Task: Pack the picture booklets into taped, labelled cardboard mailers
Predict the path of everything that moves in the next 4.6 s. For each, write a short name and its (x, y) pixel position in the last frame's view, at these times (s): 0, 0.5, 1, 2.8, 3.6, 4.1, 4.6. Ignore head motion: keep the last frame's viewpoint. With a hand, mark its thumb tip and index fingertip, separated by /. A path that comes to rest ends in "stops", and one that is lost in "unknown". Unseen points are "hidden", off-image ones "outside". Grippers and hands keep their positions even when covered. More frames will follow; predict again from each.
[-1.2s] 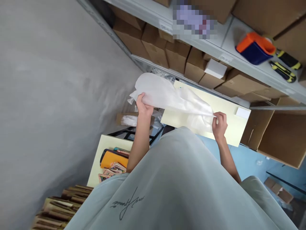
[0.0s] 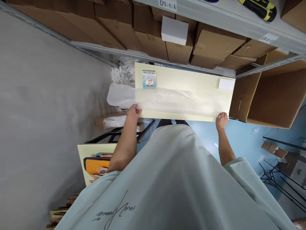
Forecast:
white foam wrapping sheet: (170, 101) (178, 103) (175, 104) (175, 103) (175, 103) hidden hidden
teal picture booklet: (149, 79) (149, 79) (149, 79) (148, 79) (148, 100) stops
left hand: (139, 104)/(135, 105) (156, 102)/(146, 96) (163, 108)/(155, 97) unknown
right hand: (219, 117)/(218, 116) (207, 109)/(215, 105) (181, 104)/(188, 97) (149, 84)/(152, 82) (150, 102)/(155, 104) (150, 106)/(148, 100) (151, 108)/(149, 104)

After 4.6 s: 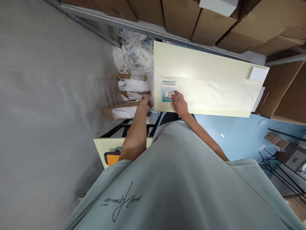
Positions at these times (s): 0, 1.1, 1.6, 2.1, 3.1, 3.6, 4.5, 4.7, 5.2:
white foam wrapping sheet: hidden (211, 96) (216, 95) (217, 97) (224, 95) (227, 95) (231, 95) (221, 94) (217, 96)
teal picture booklet: (169, 91) (168, 91) (180, 88) (187, 91) (203, 91) (203, 92) (214, 92) (202, 91) hidden
right hand: (173, 100)/(170, 95) (176, 97)/(173, 91) (183, 97)/(180, 93) (191, 97)/(190, 97) (208, 99)/(204, 99) (205, 99)/(205, 93) (213, 99)/(215, 92) (202, 98)/(203, 91) (211, 98)/(208, 93)

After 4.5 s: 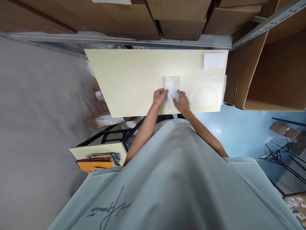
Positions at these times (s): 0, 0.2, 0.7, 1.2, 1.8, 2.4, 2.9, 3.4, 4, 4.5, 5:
white foam wrapping sheet: (190, 91) (177, 92) (172, 95) (172, 95) (183, 97) (183, 99) (172, 97) (120, 86) (108, 73) (98, 74) (98, 74)
teal picture booklet: (172, 90) (157, 92) hidden hidden hidden hidden hidden hidden hidden hidden hidden
left hand: (168, 91)/(167, 92) (152, 92)/(150, 91) (167, 97)/(163, 93) (158, 94)/(155, 92) (181, 102)/(182, 98) (181, 100)/(177, 98) (165, 101)/(168, 99) (111, 86)/(116, 85) (102, 77)/(96, 73) (67, 129)/(60, 125) (79, 226)/(84, 218)
right hand: (174, 98)/(176, 90) (160, 100)/(162, 91) (167, 99)/(165, 93) (166, 103)/(166, 97) (181, 98)/(183, 96) (183, 101)/(185, 98) (166, 97)/(172, 96) (115, 87)/(124, 87) (112, 76)/(119, 72) (80, 110)/(90, 102) (88, 209)/(97, 190)

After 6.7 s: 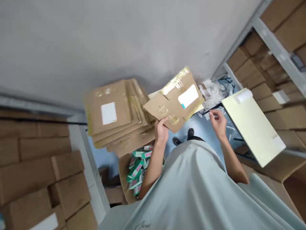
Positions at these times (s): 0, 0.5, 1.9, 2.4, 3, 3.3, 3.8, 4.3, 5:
small brown cardboard mailer box: (176, 100) (237, 117) (263, 118) (263, 117) (260, 118) (261, 120) (267, 117) stops
orange and blue tape dispenser: outside outside outside outside outside outside outside outside (294, 104)
left hand: (168, 118)/(165, 117) (229, 111)/(227, 109) (256, 111)/(257, 110) (262, 114)/(258, 113) (254, 113)/(255, 112) (254, 114)/(256, 115) (292, 98)/(293, 99) (304, 91)/outside (289, 106)/(285, 105)
right hand: (209, 113)/(208, 114) (261, 127)/(257, 127) (273, 125)/(269, 126) (267, 122)/(263, 123) (268, 125)/(264, 124) (267, 127)/(264, 126) outside/(304, 104) (305, 91)/outside (295, 104)/(281, 105)

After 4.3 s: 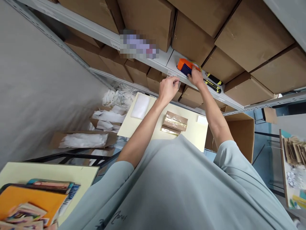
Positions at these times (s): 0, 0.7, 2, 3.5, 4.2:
orange and blue tape dispenser: (187, 68) (175, 111) (183, 130) (182, 122) (202, 130)
left hand: (177, 83)/(180, 82) (171, 120)/(170, 118) (160, 116)/(157, 119) (179, 125)/(175, 114) (176, 128)/(173, 115)
right hand: (185, 72)/(190, 68) (172, 118)/(170, 115) (182, 134)/(185, 136) (180, 125)/(186, 127) (197, 133)/(202, 136)

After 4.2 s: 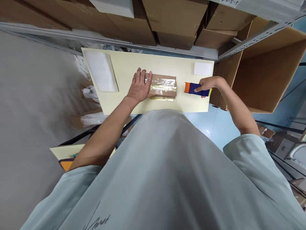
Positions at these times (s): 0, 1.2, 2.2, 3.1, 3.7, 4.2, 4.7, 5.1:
small brown cardboard mailer box: (162, 87) (140, 99) (150, 91) (150, 91) (153, 90) (151, 87) (154, 91) (154, 89)
orange and blue tape dispenser: (197, 89) outside outside outside outside outside hidden hidden
left hand: (160, 93)/(151, 73) (148, 27)/outside (140, 88)/(134, 82) (136, 86)/(135, 80) (136, 87)/(141, 87) (138, 92)/(135, 87) (145, 99)/(142, 97) (150, 100)/(146, 97)
right hand: (190, 95)/(199, 97) outside (172, 95)/(174, 85) (172, 87)/(171, 83) (173, 92)/(174, 89) (168, 94)/(172, 94) (177, 89)/(179, 87) (170, 87)/(168, 77)

